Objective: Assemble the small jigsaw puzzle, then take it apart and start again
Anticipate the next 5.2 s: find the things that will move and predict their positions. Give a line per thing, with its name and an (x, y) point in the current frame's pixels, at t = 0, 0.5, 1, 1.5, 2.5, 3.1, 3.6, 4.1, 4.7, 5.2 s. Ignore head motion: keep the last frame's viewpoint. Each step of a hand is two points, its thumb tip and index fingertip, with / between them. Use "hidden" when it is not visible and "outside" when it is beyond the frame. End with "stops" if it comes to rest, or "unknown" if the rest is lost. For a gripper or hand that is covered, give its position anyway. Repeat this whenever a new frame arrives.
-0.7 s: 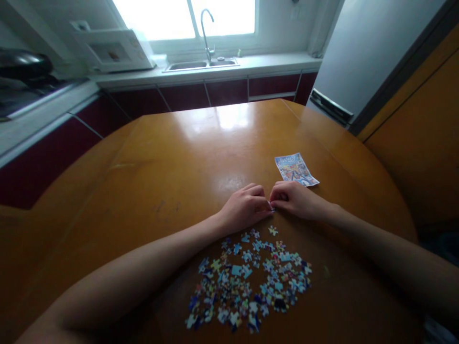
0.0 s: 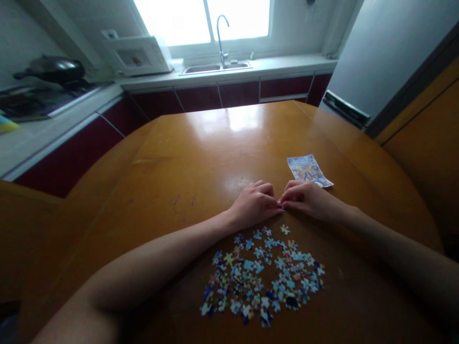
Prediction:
right hand: (283, 205)/(282, 207) (284, 210)/(283, 211) (284, 209)/(283, 213) (290, 212)/(288, 217) (290, 205)/(287, 210) (291, 210)/(289, 215) (289, 208)/(287, 214) (289, 209)/(289, 215) (283, 224)/(281, 228) (270, 234)/(268, 236)

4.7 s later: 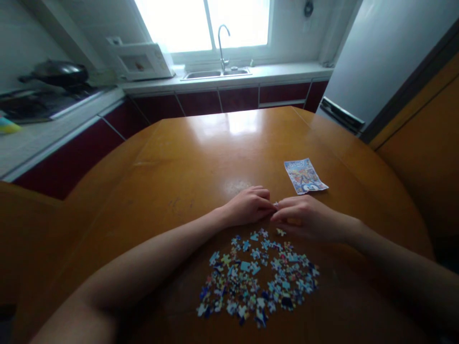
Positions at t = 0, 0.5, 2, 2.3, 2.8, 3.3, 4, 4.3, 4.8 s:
pale pink and blue puzzle piece: (263, 233) (262, 233) (275, 201) stops
left hand: (275, 212)/(270, 217) (275, 211)/(277, 212) (275, 211)/(277, 213) (274, 212)/(278, 213) (275, 211)/(278, 213) (275, 211)/(279, 214) (273, 211)/(278, 214) (271, 206)/(276, 207) (271, 208)/(275, 209)
right hand: (279, 226)/(277, 230) (267, 236)/(265, 238) (279, 197)/(275, 200) (278, 199)/(275, 201) (277, 199)/(276, 202) (285, 200)/(277, 205) (280, 206)/(279, 207) (279, 207)/(280, 208) (281, 211)/(280, 209)

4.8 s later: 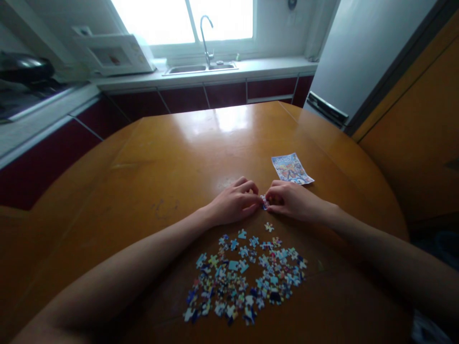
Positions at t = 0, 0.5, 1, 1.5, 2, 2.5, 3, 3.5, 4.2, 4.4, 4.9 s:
left hand: (259, 206)/(264, 206) (257, 203)/(264, 202) (257, 204)/(266, 203) (255, 204)/(266, 203) (255, 203)/(266, 203) (255, 203)/(266, 198) (248, 188)/(256, 178) (242, 183)/(249, 177) (213, 197)/(219, 193) (204, 205)/(210, 201) (206, 207)/(213, 208)
right hand: (269, 208)/(268, 206) (270, 207)/(268, 204) (270, 208)/(267, 203) (269, 208)/(268, 203) (270, 200)/(267, 203) (273, 189)/(271, 195) (275, 185)/(271, 189) (272, 172)/(267, 175) (275, 174)/(269, 178) (276, 174)/(270, 178) (273, 177)/(268, 180)

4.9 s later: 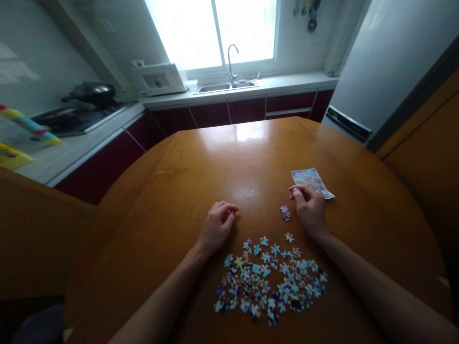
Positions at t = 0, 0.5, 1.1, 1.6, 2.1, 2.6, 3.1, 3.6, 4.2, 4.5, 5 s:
right hand: (294, 190)/(290, 192) (296, 190)/(290, 193) (302, 189)/(296, 191) (303, 190)/(297, 192) (303, 190)/(296, 192) (306, 189)/(300, 191) (308, 189)/(303, 190) (305, 191)/(299, 193) (307, 192)/(302, 194) (303, 195)/(298, 197) (304, 195)/(298, 197)

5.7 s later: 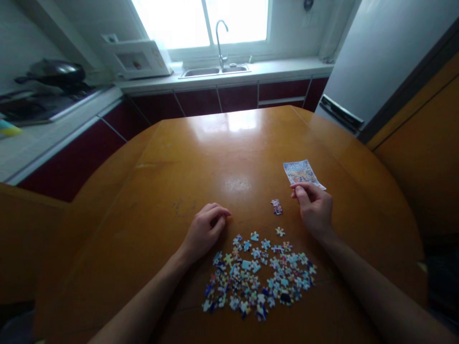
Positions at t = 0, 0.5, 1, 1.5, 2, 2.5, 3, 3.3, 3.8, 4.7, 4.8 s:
left hand: (224, 216)/(230, 219) (223, 216)/(229, 218) (223, 215)/(229, 217) (223, 214)/(228, 217) (224, 214)/(229, 217) (225, 213)/(230, 216) (238, 219)/(245, 216) (249, 211)/(254, 211) (255, 212)/(258, 214) (244, 243)/(246, 238) (239, 263)/(240, 254)
right hand: (297, 187)/(291, 189) (299, 186)/(293, 187) (301, 183)/(294, 184) (298, 183)/(291, 184) (294, 185)/(287, 185) (282, 198)/(277, 200) (281, 200)/(276, 202) (282, 200)/(276, 203) (286, 197)/(281, 199) stops

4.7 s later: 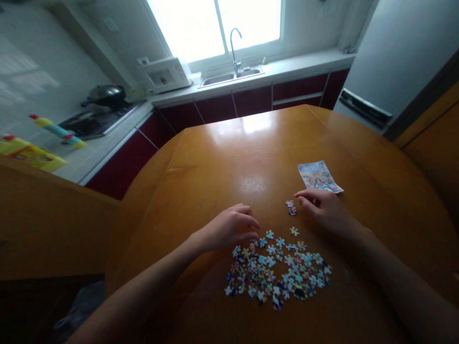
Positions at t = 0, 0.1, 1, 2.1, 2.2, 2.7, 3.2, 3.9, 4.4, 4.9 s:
left hand: (260, 238)/(262, 234) (256, 255)/(257, 247) (244, 248)/(245, 239) (264, 282)/(264, 286) (263, 282)/(265, 282) (265, 280)/(270, 287) (286, 192)/(282, 194) (290, 195)/(290, 197) (291, 194)/(290, 196) (277, 185)/(285, 185)
right hand: (300, 200)/(294, 201) (300, 199)/(295, 200) (299, 201)/(294, 202) (300, 198)/(294, 199) (303, 194)/(297, 196) (308, 189)/(302, 192) (304, 191)/(298, 195) (300, 194)/(295, 198) (298, 201)/(295, 205) (303, 197)/(297, 199)

